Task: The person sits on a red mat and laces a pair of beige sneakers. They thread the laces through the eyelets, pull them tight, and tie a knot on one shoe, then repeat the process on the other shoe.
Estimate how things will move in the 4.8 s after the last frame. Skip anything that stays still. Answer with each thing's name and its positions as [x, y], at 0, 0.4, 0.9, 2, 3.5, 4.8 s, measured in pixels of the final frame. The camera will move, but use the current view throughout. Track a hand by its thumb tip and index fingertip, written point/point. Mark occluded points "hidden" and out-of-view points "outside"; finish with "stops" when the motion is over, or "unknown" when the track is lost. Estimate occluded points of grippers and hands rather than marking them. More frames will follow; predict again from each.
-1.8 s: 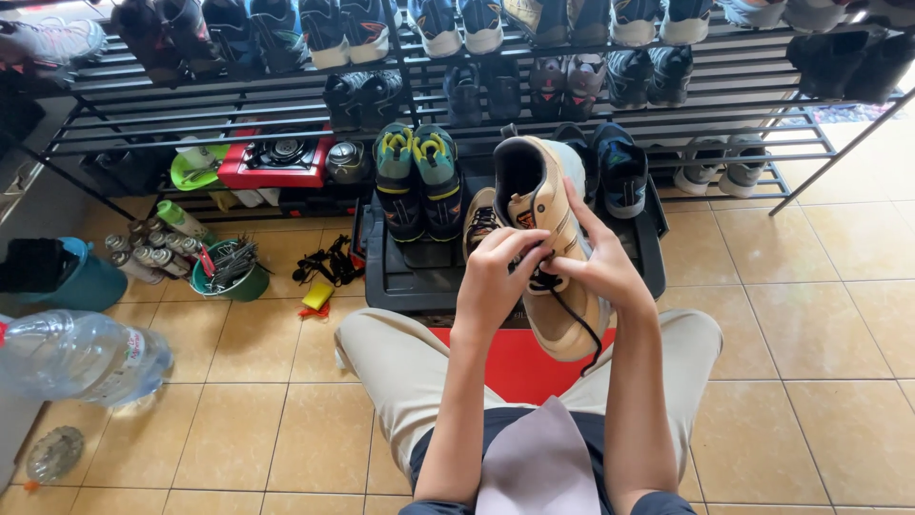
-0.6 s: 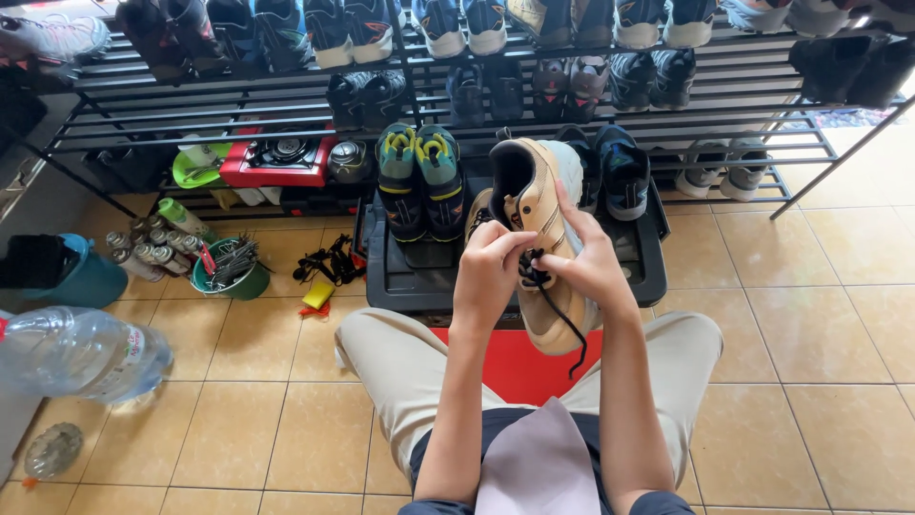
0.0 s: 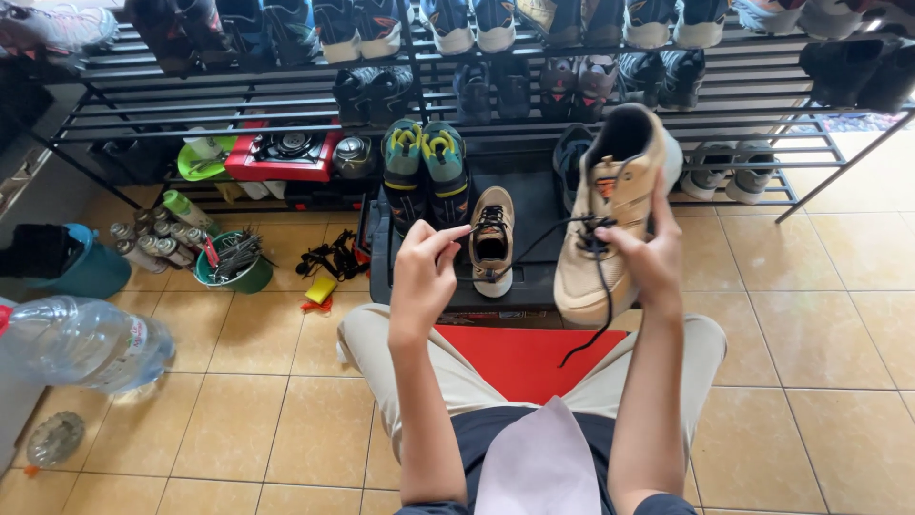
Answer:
beige sneaker: [612, 215] [588, 221] [508, 232] [500, 268] [497, 216] [544, 293]
black shoelace: [586, 240] [582, 255] [536, 261] [542, 291] [536, 238] [553, 300]
left hand: [453, 247]/[471, 230] [533, 252]/[535, 244] [467, 232]/[501, 212] [489, 282]/[467, 242] [514, 236]/[483, 213] [551, 291]/[520, 269]
right hand: [600, 231]/[657, 167] [596, 245]/[628, 180] [538, 248]/[529, 214] [564, 249]/[559, 244] [533, 227]/[511, 228] [550, 302]/[543, 303]

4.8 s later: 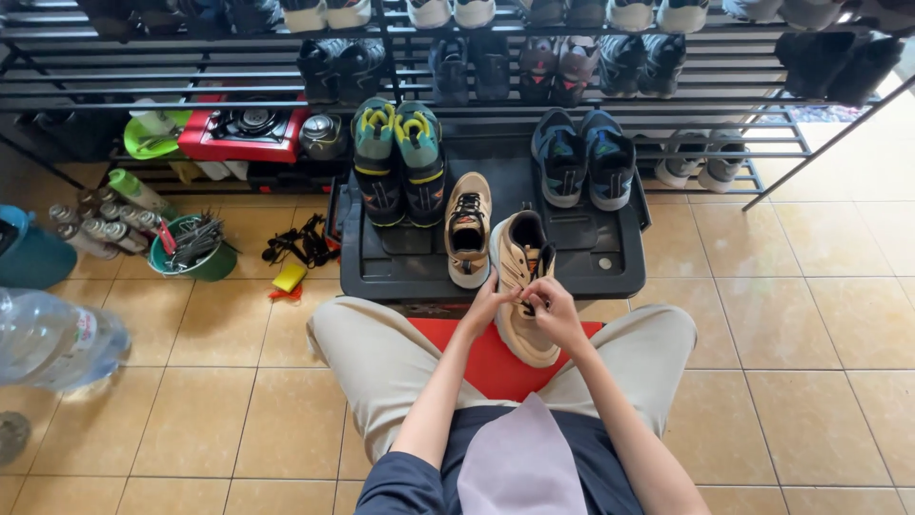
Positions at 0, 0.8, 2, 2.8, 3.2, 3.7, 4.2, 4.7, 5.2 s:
beige sneaker: [467, 229] [472, 217] [465, 188] stops
black shoelace: [532, 293] [521, 279] [514, 280] [513, 286] [518, 284] [520, 285] [516, 289] stops
left hand: [530, 285]/[499, 261] [480, 271]/[476, 245] [506, 306]/[508, 283] [506, 294]/[512, 289] [505, 293]/[511, 282] [502, 321]/[513, 317] [486, 302]/[507, 296] [499, 314]/[510, 309] [492, 330]/[504, 326]
right hand: [529, 295]/[522, 297] [517, 292]/[512, 296] [515, 288]/[512, 291] [512, 303]/[516, 302] [521, 328]/[527, 301] [520, 326]/[530, 300] [514, 339]/[527, 302] [509, 347]/[528, 301] [503, 346]/[524, 303]

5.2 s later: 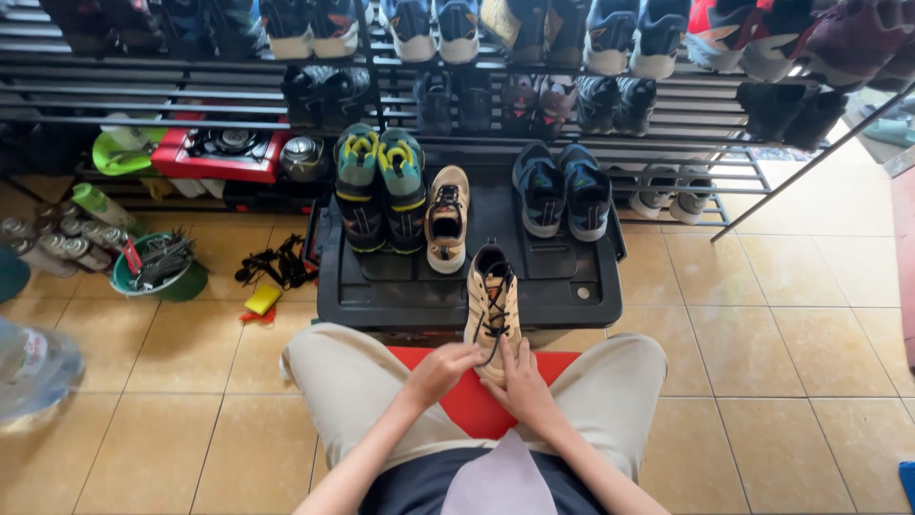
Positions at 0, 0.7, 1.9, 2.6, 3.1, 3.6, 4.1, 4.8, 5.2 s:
left hand: [471, 363]/[482, 360] [465, 345]/[483, 323] [462, 327]/[481, 318] [463, 349]/[467, 350] [466, 325]/[469, 324] [465, 332]/[464, 330] [472, 333]/[476, 332] [461, 348]/[465, 347] [453, 336]/[468, 329]
right hand: [481, 379]/[503, 336] [475, 378]/[497, 334] [483, 385]/[502, 338] [483, 385]/[502, 338] [492, 385]/[501, 346] [490, 381]/[492, 307] [485, 371]/[492, 301] stops

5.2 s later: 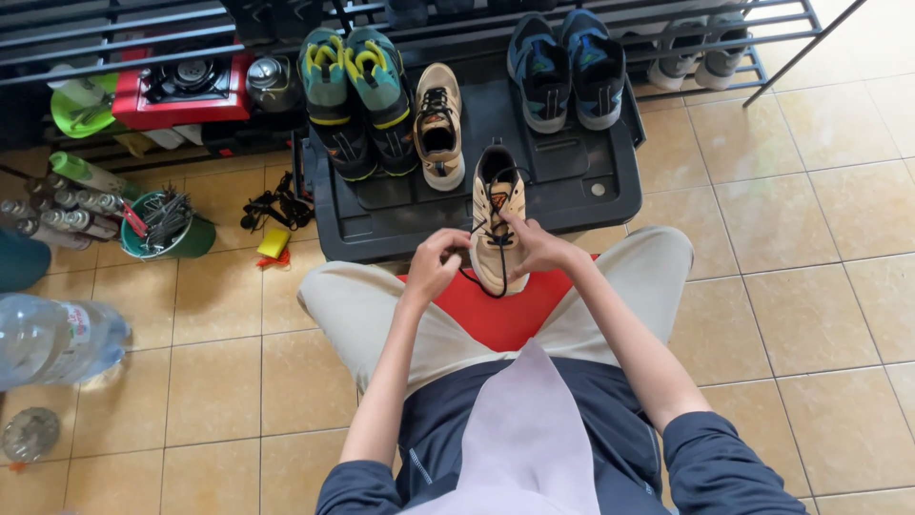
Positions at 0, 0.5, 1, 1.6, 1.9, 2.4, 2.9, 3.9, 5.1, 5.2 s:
left hand: [457, 256]/[473, 246] [484, 235]/[488, 225] [469, 255]/[474, 245] [467, 259]/[468, 251] [467, 261]/[469, 252] [485, 238]/[493, 235] [498, 252]/[498, 241] [476, 225]/[477, 219] [504, 252]/[498, 241] [504, 252]/[498, 241]
right hand: [507, 283]/[503, 211] [502, 282]/[501, 211] [504, 280]/[501, 209] [481, 224]/[480, 226] [484, 226]/[481, 229] [491, 312]/[491, 299] [516, 245]/[508, 230] [514, 240]/[510, 236] [516, 228]/[513, 219] [514, 228]/[512, 222]

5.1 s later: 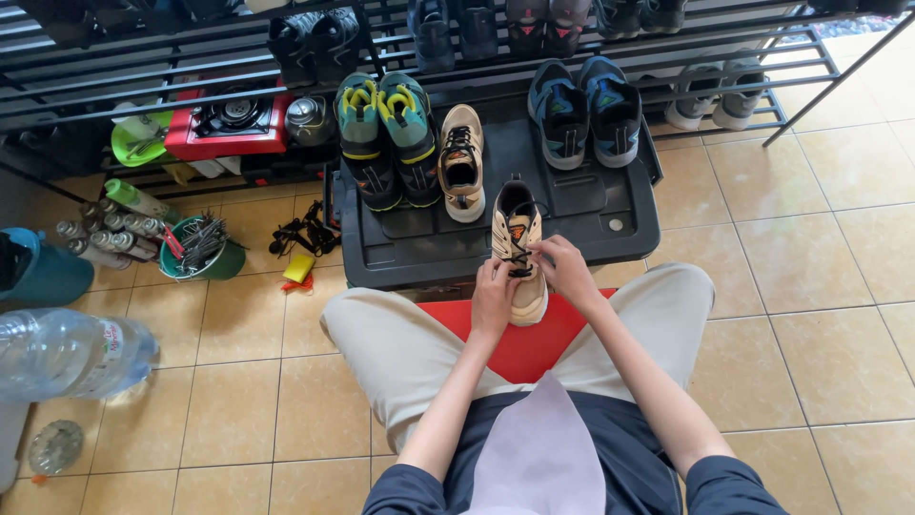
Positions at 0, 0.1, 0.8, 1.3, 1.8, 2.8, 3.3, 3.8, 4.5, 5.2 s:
black shoelace: [518, 262] [517, 260] [523, 268] [528, 248] [512, 257] [499, 264] [498, 265] [502, 266] [502, 259] [493, 266]
left hand: [520, 281]/[514, 270] [521, 280]/[515, 270] [519, 279]/[518, 267] [534, 264]/[532, 261] [513, 273]/[513, 270] [496, 272]/[491, 277] [504, 283]/[498, 278] [509, 286]/[513, 265] [502, 277]/[503, 277] [488, 306]/[491, 309]
right hand: [532, 257]/[529, 249] [530, 258]/[529, 252] [532, 263]/[536, 262] [547, 258]/[543, 232] [531, 259]/[534, 244] [514, 257]/[515, 248] [514, 270]/[510, 270] [513, 281]/[513, 282] [522, 279]/[514, 253] [533, 274]/[516, 255]

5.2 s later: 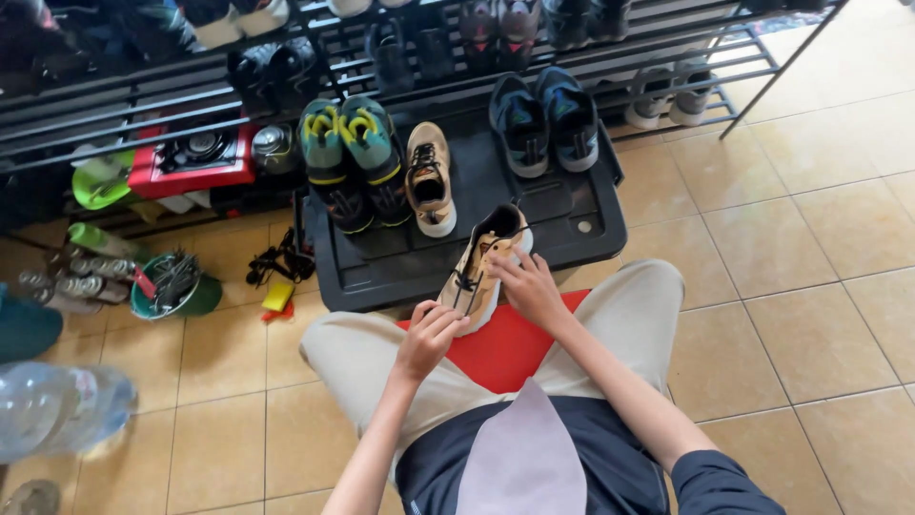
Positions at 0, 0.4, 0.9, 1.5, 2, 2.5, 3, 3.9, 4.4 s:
black shoelace: [466, 280] [464, 280] [475, 295] [477, 309] [478, 302] [475, 307] [467, 293] [469, 278] [470, 258]
left hand: [465, 320]/[468, 323] [481, 320]/[481, 316] [476, 291]/[474, 280] [477, 288]/[473, 279] [474, 287]/[473, 279] [474, 287]/[472, 279] [445, 280]/[447, 268] [460, 272]/[457, 262] [471, 273]/[460, 250]
right hand: [509, 284]/[489, 267] [485, 284]/[477, 279] [493, 296]/[481, 292] [501, 336]/[487, 335] [494, 288]/[473, 284] [501, 331]/[484, 329] [522, 284]/[504, 275] [492, 279]/[493, 280] [489, 261]/[476, 251]

